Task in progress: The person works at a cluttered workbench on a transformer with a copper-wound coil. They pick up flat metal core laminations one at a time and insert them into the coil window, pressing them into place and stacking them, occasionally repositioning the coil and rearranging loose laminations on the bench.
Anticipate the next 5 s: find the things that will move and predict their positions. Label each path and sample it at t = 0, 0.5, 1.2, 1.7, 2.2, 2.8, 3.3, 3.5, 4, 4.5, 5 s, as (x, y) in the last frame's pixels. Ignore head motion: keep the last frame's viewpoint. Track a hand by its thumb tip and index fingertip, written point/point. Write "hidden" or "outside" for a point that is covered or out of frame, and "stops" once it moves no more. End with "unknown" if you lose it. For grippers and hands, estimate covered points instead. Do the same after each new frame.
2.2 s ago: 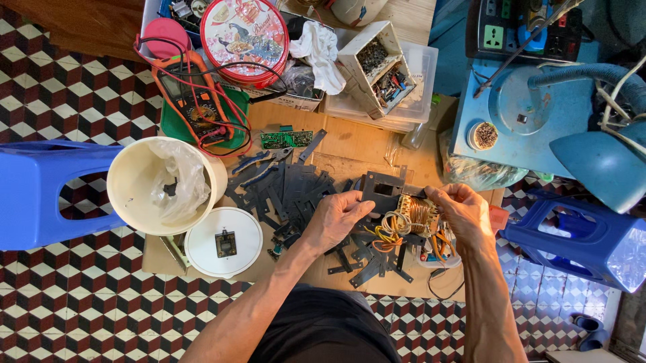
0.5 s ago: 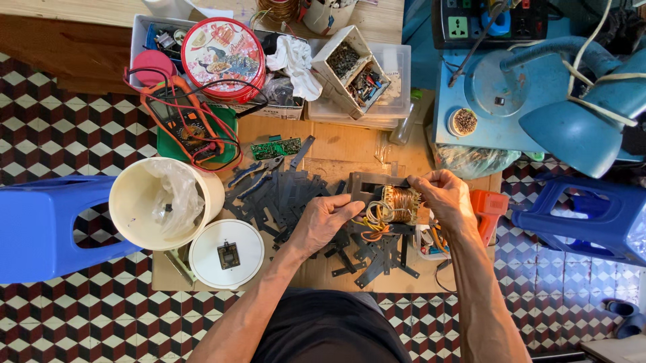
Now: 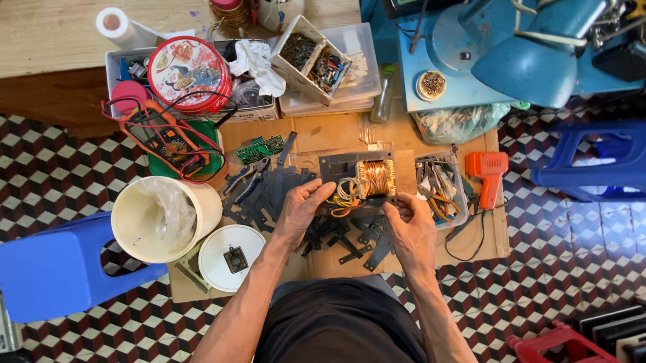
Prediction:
dark E-shaped metal lamination: hidden hidden hidden hidden hidden (285, 181) (283, 176) (278, 179) (287, 207) (307, 216) (318, 223)
left hand: (331, 186)/(339, 195) (327, 189)/(333, 185) (331, 185)/(338, 183) (327, 188)/(326, 173) (349, 186)/(336, 164) (285, 183)/(267, 183) (282, 186)/(278, 186) (274, 192)/(272, 191) (271, 193)/(273, 203) (277, 199)/(286, 202) (304, 217)/(304, 216)
right hand: (388, 206)/(395, 196) (378, 209)/(393, 203) (379, 209)/(396, 202) (389, 202)/(398, 183) (391, 196)/(396, 174) (416, 239)/(428, 224) (353, 249)/(356, 237) (323, 236)/(325, 223) (308, 214)/(312, 193) (319, 215)/(317, 214) (332, 220)/(329, 219)

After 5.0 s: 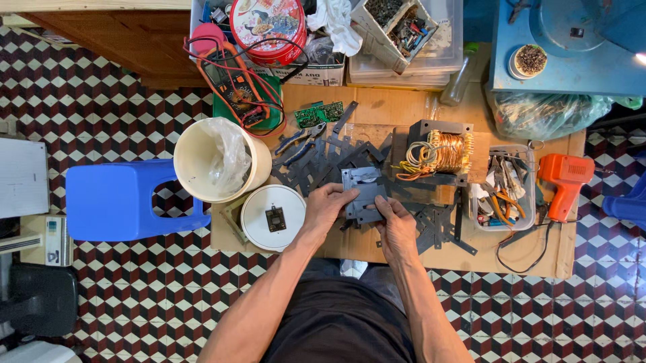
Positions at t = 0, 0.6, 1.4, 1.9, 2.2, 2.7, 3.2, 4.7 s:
dark E-shaped metal lamination: (365, 201) (463, 250) (525, 196) (538, 184) (468, 167) (456, 164) (456, 158) hidden
dark E-shaped metal lamination: (360, 180) (366, 154) (358, 155) (316, 197) (371, 205) (374, 219) (397, 223) (405, 139)
left hand: (353, 191)/(352, 191) (354, 165)/(358, 161) (339, 152)/(344, 150) (316, 152)/(321, 174) (372, 169)/(372, 163) (381, 183)/(378, 181) (402, 187)/(395, 180) (392, 152)/(383, 135)
right hand: (381, 200)/(378, 199) (472, 257)/(464, 255) (559, 205)/(545, 198) (588, 165)/(583, 157) (495, 146)/(482, 143) (480, 141)/(468, 138) (467, 158)/(470, 139) (475, 167)/(473, 164)

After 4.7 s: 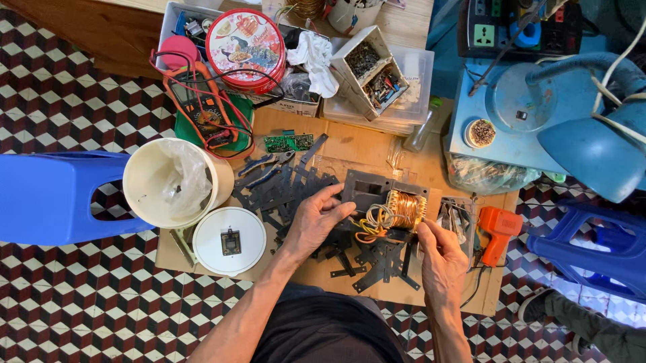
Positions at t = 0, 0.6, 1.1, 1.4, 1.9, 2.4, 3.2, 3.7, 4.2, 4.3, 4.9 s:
transformer with copper coil: (405, 210) (414, 214) (415, 214) (414, 214) (407, 213) (407, 201) (410, 203) (406, 207) (400, 209) (399, 210) (379, 197)
dark E-shaped metal lamination: (365, 194) (374, 193) (376, 194) (373, 194) (372, 195) (373, 179) (376, 181) (373, 184) (374, 192) (373, 193) hidden
left hand: (352, 206)/(346, 184) (363, 209)/(359, 188) (365, 210)/(363, 193) (361, 206)/(362, 195) (361, 208)/(359, 204) (359, 188)/(362, 189) (354, 178)/(351, 183) (359, 189)/(367, 190) (360, 199)/(368, 198) (359, 199)/(369, 199) (297, 216)/(309, 207)
right hand: (424, 229)/(422, 223) (429, 232)/(429, 226) (430, 233)/(430, 226) (429, 232)/(429, 225) (425, 235)/(423, 227) (442, 149)/(443, 142) (352, 48)/outside (439, 147)/(443, 129) (522, 252)/(512, 241) (515, 267)/(506, 258) (486, 253)/(478, 247)

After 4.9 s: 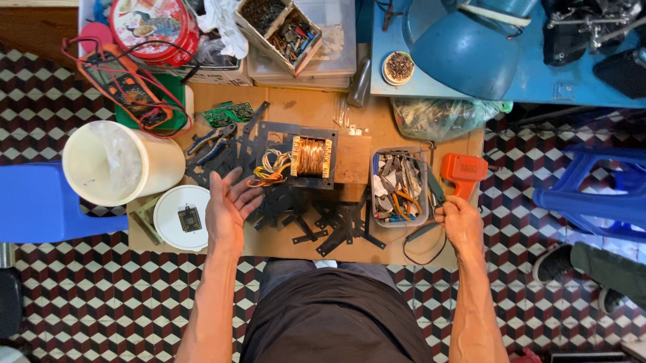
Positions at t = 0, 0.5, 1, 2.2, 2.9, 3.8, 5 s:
left hand: (212, 176)/(240, 170) (182, 54)/(202, 66) outside outside outside outside outside
right hand: (447, 203)/(442, 199) (357, 139)/(356, 129) outside outside outside outside outside

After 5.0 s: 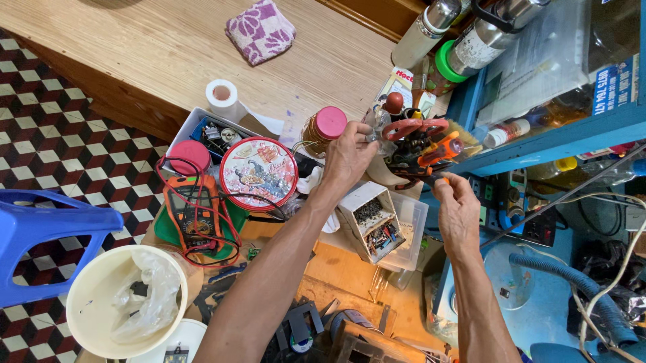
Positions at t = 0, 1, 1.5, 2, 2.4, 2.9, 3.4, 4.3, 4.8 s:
white cup full of tools: (396, 166) (392, 162) (396, 163) (405, 170) (401, 174) (394, 175) (394, 176) (390, 172) (381, 166)
left hand: (377, 143)/(368, 128) (405, 198)/(399, 191) (401, 195)/(392, 176) (402, 174)/(400, 159) (388, 159)/(384, 140) (370, 167)/(363, 145) (367, 161)/(358, 134) (396, 174)/(368, 148) (371, 139)/(355, 107)
right hand: (440, 181)/(438, 177) (474, 170)/(466, 158) (474, 171)/(466, 157) (470, 174)/(464, 161) (463, 184)/(456, 171) (451, 192)/(447, 175) (437, 189)/(435, 177) (416, 196)/(422, 188) (397, 197)/(405, 180)

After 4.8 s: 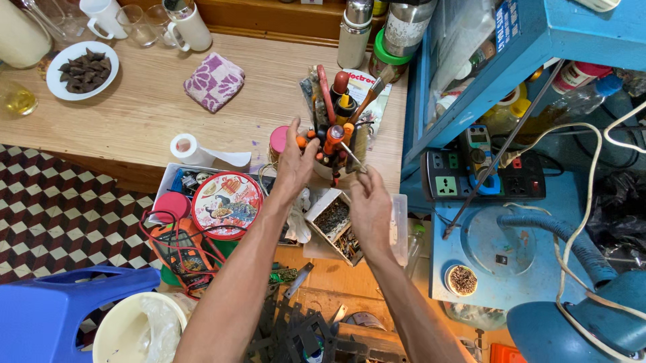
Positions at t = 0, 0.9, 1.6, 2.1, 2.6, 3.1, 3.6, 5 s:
white cup full of tools: (334, 161) (332, 162) (337, 157) (337, 163) (340, 165) (350, 179) hidden hidden
left hand: (317, 139)/(296, 114) (320, 133)/(310, 120) (327, 153)/(331, 123) (320, 160)/(331, 133) (317, 156)/(336, 133) (300, 189)/(290, 148) outside outside
right hand: (357, 185)/(365, 167) (328, 180)/(347, 153) (299, 198)/(305, 175) (348, 182)/(359, 154) (305, 214)/(326, 174) outside outside outside

